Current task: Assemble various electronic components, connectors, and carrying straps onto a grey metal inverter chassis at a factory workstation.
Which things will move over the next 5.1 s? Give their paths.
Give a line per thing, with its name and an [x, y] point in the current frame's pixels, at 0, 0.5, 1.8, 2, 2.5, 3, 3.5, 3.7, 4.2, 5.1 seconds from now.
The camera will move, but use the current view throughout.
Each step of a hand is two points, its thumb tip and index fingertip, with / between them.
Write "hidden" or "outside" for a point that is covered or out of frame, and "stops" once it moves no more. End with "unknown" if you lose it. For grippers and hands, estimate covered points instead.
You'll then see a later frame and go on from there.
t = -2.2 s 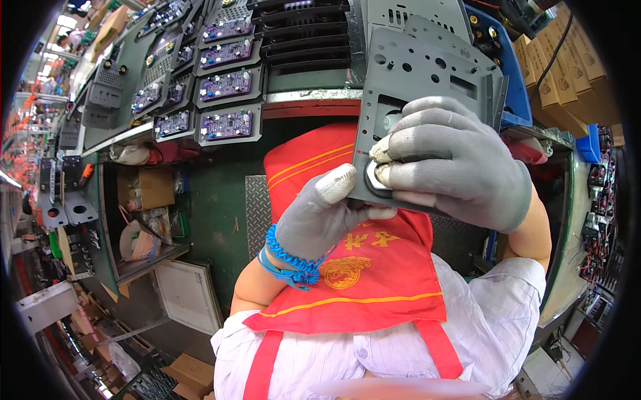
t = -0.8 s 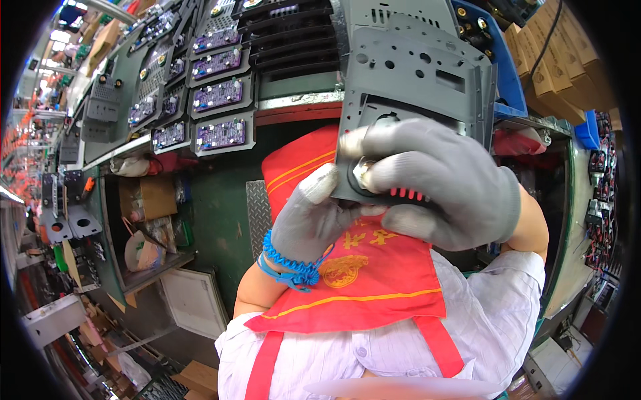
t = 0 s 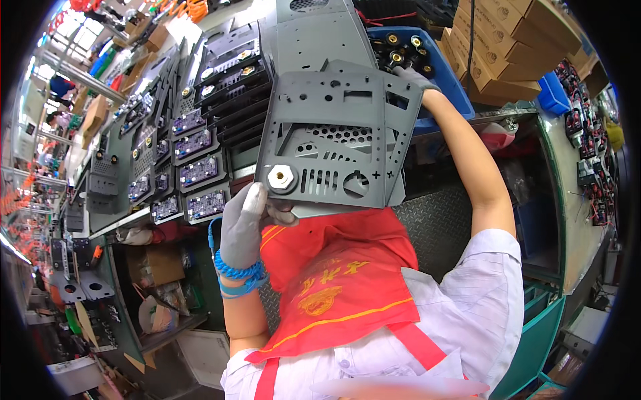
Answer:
grey metal panel with slots and cutouts: [325, 138] [327, 136] [327, 136] [327, 136] [330, 145] [324, 169] [322, 172] [318, 168] [326, 162] [331, 154]
silver hex nut with black washer: [281, 177] [281, 171] [281, 171] [281, 171] [275, 173] [269, 202] [269, 208] [266, 190] [274, 179] [280, 173]
black and brass socket connector: hidden [415, 136] [310, 254] [318, 252] [347, 222] [348, 228] [346, 230] [347, 219] [352, 213] hidden
silver hex nut with black washer: hidden hidden [331, 256] [333, 248] [339, 132] [331, 180] [334, 189] [350, 218] [356, 212] [355, 207]
left hand: [254, 186]/[280, 190] [282, 211]/[270, 190] [279, 266]/[311, 247] [287, 245]/[337, 235] [319, 220]/[352, 220] [323, 235]/[347, 221] [315, 249]/[342, 221] [317, 232]/[345, 215] [323, 225]/[351, 204] [321, 222]/[354, 212]
right hand: [391, 84]/[392, 72] [421, 159]/[401, 105] [338, 260]/[334, 234] [335, 280]/[330, 253] [349, 152]/[349, 136] [346, 203]/[341, 184] [350, 211]/[343, 193] [357, 240]/[349, 214] [366, 229]/[355, 212] [356, 252]/[352, 209]

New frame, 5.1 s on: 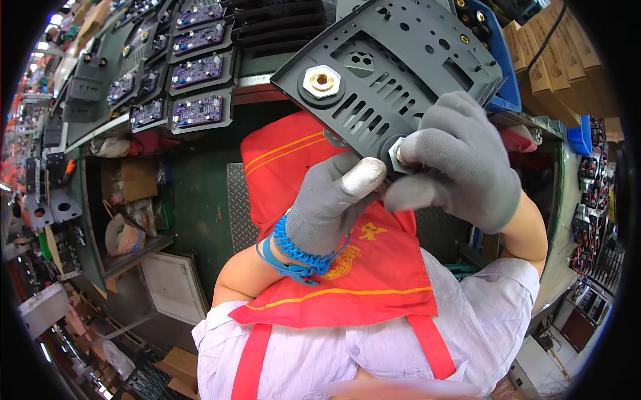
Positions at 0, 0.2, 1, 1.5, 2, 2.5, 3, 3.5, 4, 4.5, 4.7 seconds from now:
grey metal panel with slots and cutouts: [391, 80] [389, 83] [392, 86] [385, 84] outside outside outside stops
grey metal panel with slots and cutouts: [495, 80] [495, 80] [495, 80] [495, 80] [495, 80] [495, 80] [427, 69] [417, 81] [408, 68] stops
silver hex nut with black washer: [322, 81] [321, 80] [323, 80] [309, 92] [264, 5] outside stops
black and brass socket connector: hidden hidden [403, 157] [319, 31] outside hidden hidden hidden hidden hidden hidden
silver hex nut with black washer: [401, 153] [397, 158] [402, 158] [382, 166] outside outside outside stops
black and brass socket connector: hidden hidden hidden hidden hidden hidden hidden hidden [443, 124] [306, 157] [310, 160]
left hand: [363, 158]/[394, 158] [364, 159]/[397, 155] [372, 159]/[393, 166] [366, 171]/[384, 163] [331, 24]/[299, 6] [240, 117]/[241, 95] [396, 163]/[399, 128] [376, 170]/[367, 141] [425, 180]/[416, 121] [295, 171]/[323, 154] [298, 179]/[337, 162]
right hand: [402, 211]/[414, 154] [420, 197]/[417, 152] [421, 207]/[452, 162] [410, 189]/[394, 164] outside outside outside [463, 49]/[462, 35] [448, 142]/[452, 73] [357, 207]/[328, 195] [347, 283]/[319, 285]

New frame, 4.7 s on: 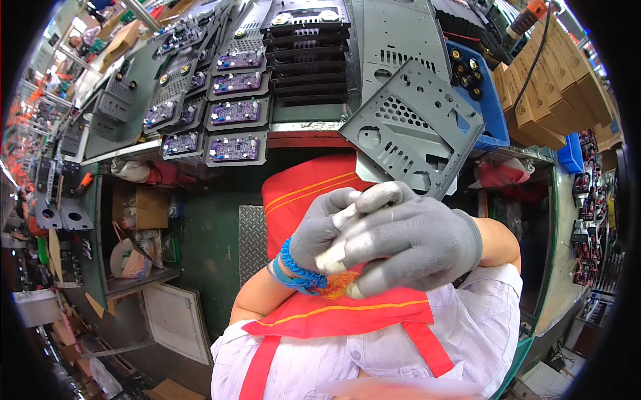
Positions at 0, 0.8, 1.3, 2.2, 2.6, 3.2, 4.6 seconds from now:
grey metal panel with slots and cutouts: [413, 128] [413, 128] [397, 140] [397, 153] [403, 149] stops
black and brass socket connector: [350, 189] [351, 200] [351, 177] [360, 190] [370, 181] [375, 185] [362, 177]
silver hex nut with black washer: hidden [362, 198] [383, 161] [387, 172] [369, 181] [374, 184] [362, 178]
left hand: [341, 202]/[367, 192] [327, 196]/[365, 191] [320, 175]/[345, 171] [320, 184]/[361, 185] [336, 177]/[371, 174] [340, 181]/[373, 180] [324, 173]/[354, 174]
right hand: [381, 276]/[360, 279] [368, 225]/[370, 202] [392, 179]/[397, 161] [398, 193]/[401, 171] [393, 201]/[381, 175] [389, 204]/[384, 183] [473, 53]/[463, 44]

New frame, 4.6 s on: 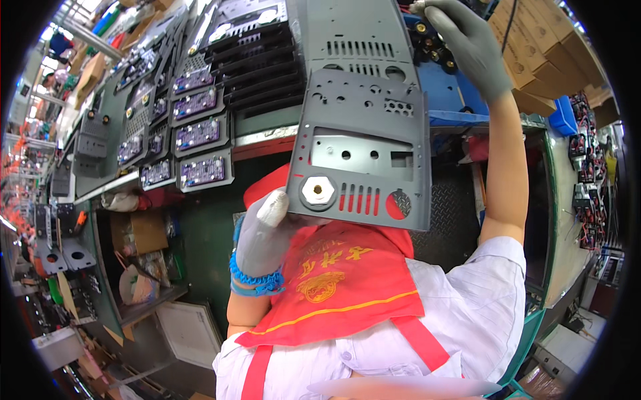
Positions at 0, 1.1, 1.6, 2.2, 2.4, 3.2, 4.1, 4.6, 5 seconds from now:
black and brass socket connector: [317, 190] [309, 173] [309, 173] [309, 173] [309, 173] [306, 168] [300, 169] [308, 151] [312, 144]
silver hex nut with black washer: [317, 191] [309, 174] [309, 174] [309, 174] [309, 174] [306, 169] [300, 169] [308, 153] [312, 145]
black and brass socket connector: hidden [437, 109] [325, 213] [310, 253] [320, 236] [369, 206] [374, 214] [377, 206] [380, 200]
silver hex nut with black washer: hidden hidden [344, 212] [317, 260] [330, 242] [383, 132] [374, 214] [376, 206] [378, 200]
left hand: [277, 193]/[313, 185] [285, 190]/[276, 171] [331, 247]/[315, 208] [281, 265]/[312, 234] [295, 242]/[322, 218] [337, 212]/[361, 204] [345, 226]/[373, 204] [352, 211]/[377, 192] [354, 208]/[379, 202]
right hand: [432, 24]/[419, 17] [428, 131]/[425, 80] [347, 239]/[333, 183] [365, 200]/[343, 197] [355, 256]/[345, 237] [395, 151]/[398, 133] [397, 229]/[386, 211] [400, 222]/[394, 204] [394, 227]/[395, 198]

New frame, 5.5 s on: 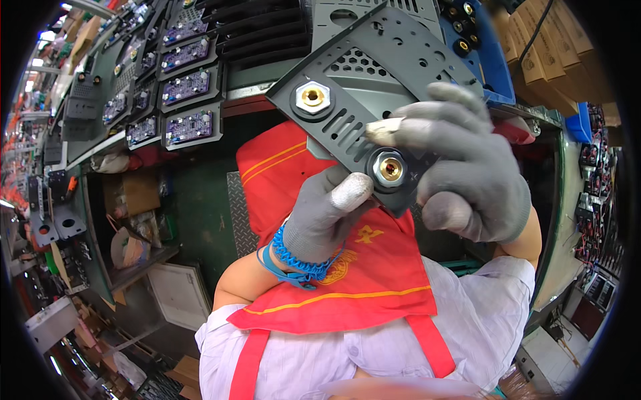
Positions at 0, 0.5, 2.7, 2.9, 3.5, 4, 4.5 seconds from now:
grey metal panel with slots and cutouts: [379, 95] [374, 103] outside outside outside outside hidden
black and brass socket connector: [391, 168] [384, 171] outside outside outside hidden hidden
silver hex nut with black washer: [390, 169] [370, 173] outside outside outside outside hidden
left hand: [362, 176]/[393, 169] [361, 193]/[377, 183] outside outside outside [196, 199]/[194, 188] [230, 267]/[226, 260]
right hand: [418, 233]/[448, 188] [439, 150]/[419, 125] outside outside [443, 51]/[443, 42] outside [485, 15]/[482, 8]

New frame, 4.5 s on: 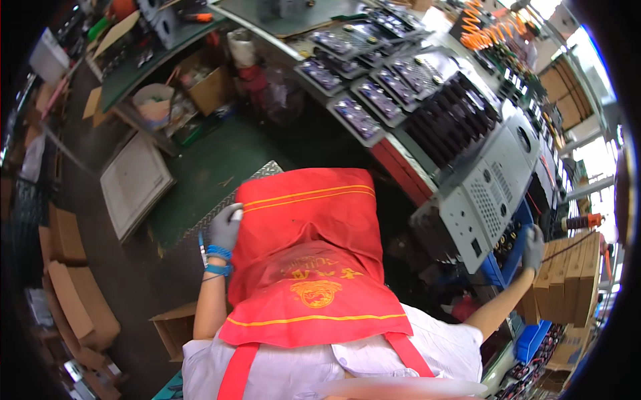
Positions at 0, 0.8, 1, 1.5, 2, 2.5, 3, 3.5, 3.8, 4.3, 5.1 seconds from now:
dark green work pallet: [290, 12] [290, 12] [290, 12] [281, 9] [279, 2] outside outside outside outside hidden hidden
left hand: [238, 213]/[240, 206] [233, 225]/[236, 224] [196, 234]/[199, 234] [113, 179]/[116, 180] [165, 145]/[167, 147] [174, 147]/[175, 155] [190, 160]/[196, 167] [252, 195]/[254, 198] [229, 252]/[234, 253] [122, 257]/[127, 260] [123, 227]/[125, 236]
right hand: [530, 232]/[531, 228] [235, 128]/[230, 121] [205, 111]/[204, 111] [299, 51]/[309, 60] [292, 48]/[297, 64] [270, 35]/[271, 46] [251, 21]/[256, 30] [247, 9]/[251, 15] [202, 50]/[207, 51] [172, 160]/[179, 163] [175, 169]/[184, 165]

